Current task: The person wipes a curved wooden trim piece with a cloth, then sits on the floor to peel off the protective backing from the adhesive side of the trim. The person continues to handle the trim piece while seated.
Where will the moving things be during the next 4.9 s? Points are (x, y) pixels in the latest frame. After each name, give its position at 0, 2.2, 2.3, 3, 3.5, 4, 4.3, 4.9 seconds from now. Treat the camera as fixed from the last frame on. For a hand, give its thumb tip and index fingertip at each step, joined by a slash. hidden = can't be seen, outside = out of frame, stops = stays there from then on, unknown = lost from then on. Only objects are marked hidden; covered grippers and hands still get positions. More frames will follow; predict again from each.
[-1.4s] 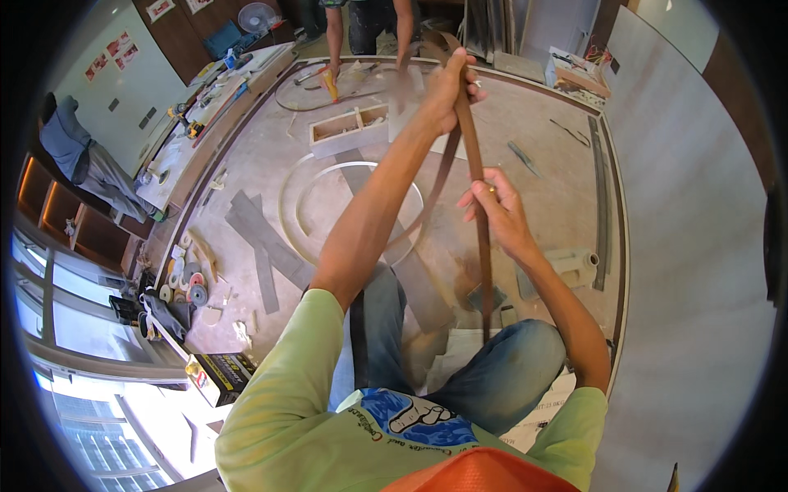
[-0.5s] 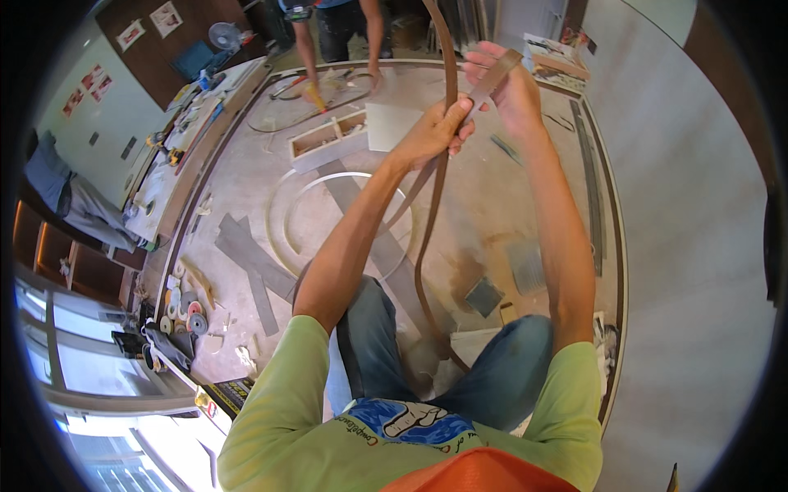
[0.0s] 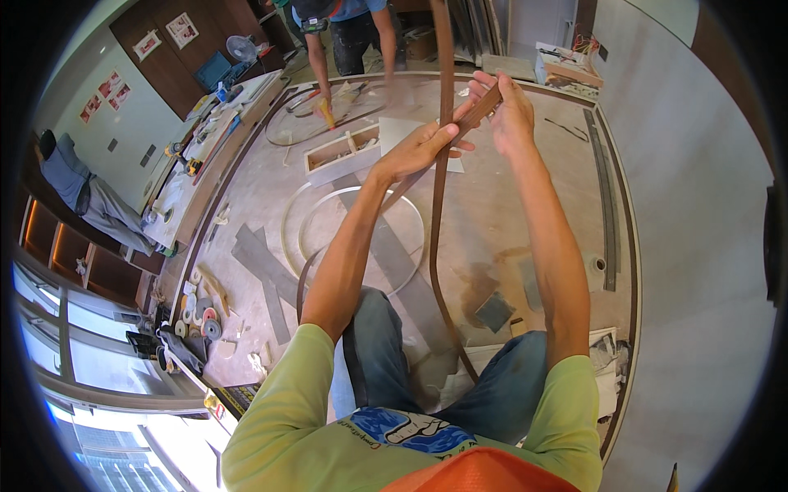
long brown wooden trim strip: (438, 184) (334, 281) (325, 278) (424, 244) (423, 208) (407, 212) (405, 215) (376, 243)
left hand: (457, 123)/(470, 108) (283, 201)/(291, 217) (279, 200)/(284, 218) (386, 181)/(391, 169) (453, 101)/(454, 121) (448, 99)/(452, 95) (442, 96)/(440, 88) (436, 103)/(433, 87)

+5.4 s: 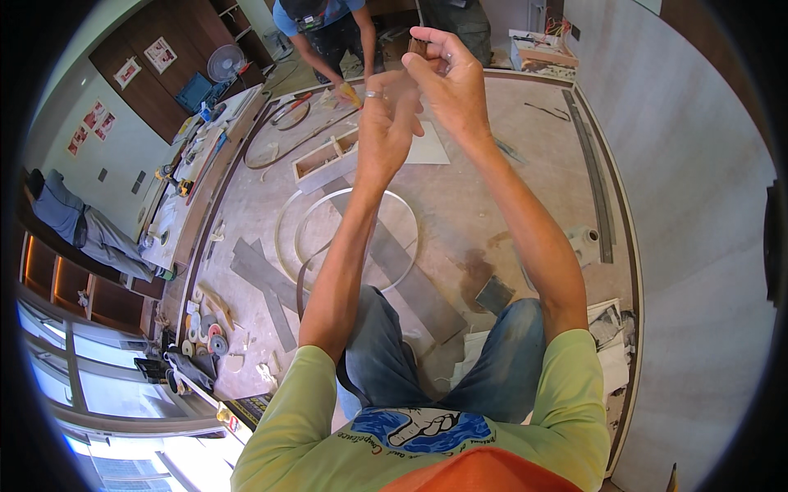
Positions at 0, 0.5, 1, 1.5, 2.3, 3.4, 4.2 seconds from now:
long brown wooden trim strip: (371, 228) (372, 226) (368, 226) (369, 224) (367, 225) (371, 223) (318, 228)
left hand: (412, 92)/(408, 79) (405, 103)/(402, 81) (399, 99)/(396, 84) (396, 91)/(393, 87) (394, 94)/(394, 90) (389, 89)/(399, 94) (390, 94)/(398, 87)
right hand: (407, 59)/(415, 37) (404, 63)/(409, 39) (397, 69)/(403, 49) (399, 64)/(398, 51) (395, 67)/(392, 57) (395, 74)/(386, 64) (408, 85)/(393, 67)

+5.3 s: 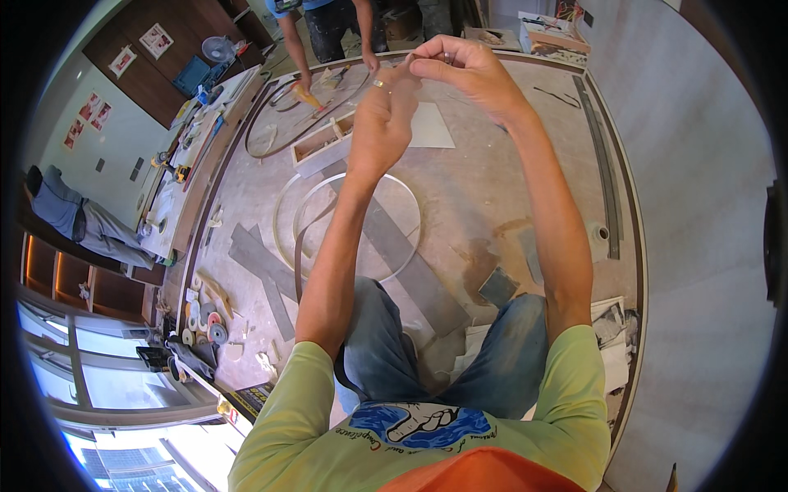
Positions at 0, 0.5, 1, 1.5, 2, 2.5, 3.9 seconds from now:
long brown wooden trim strip: (313, 224) (314, 225) (387, 235) (387, 199) (379, 207) (390, 196) (386, 195)
left hand: (409, 82)/(416, 82) (406, 87)/(410, 76) (408, 82)/(419, 87) (428, 100)/(437, 102) (420, 91)/(431, 100) (408, 83)/(418, 87) (390, 84)/(407, 84)
right hand: (416, 68)/(406, 62) (412, 62)/(401, 60) (411, 68)/(407, 65) (441, 46)/(437, 47) (435, 48)/(428, 46) (404, 53)/(411, 35) (395, 53)/(388, 50)

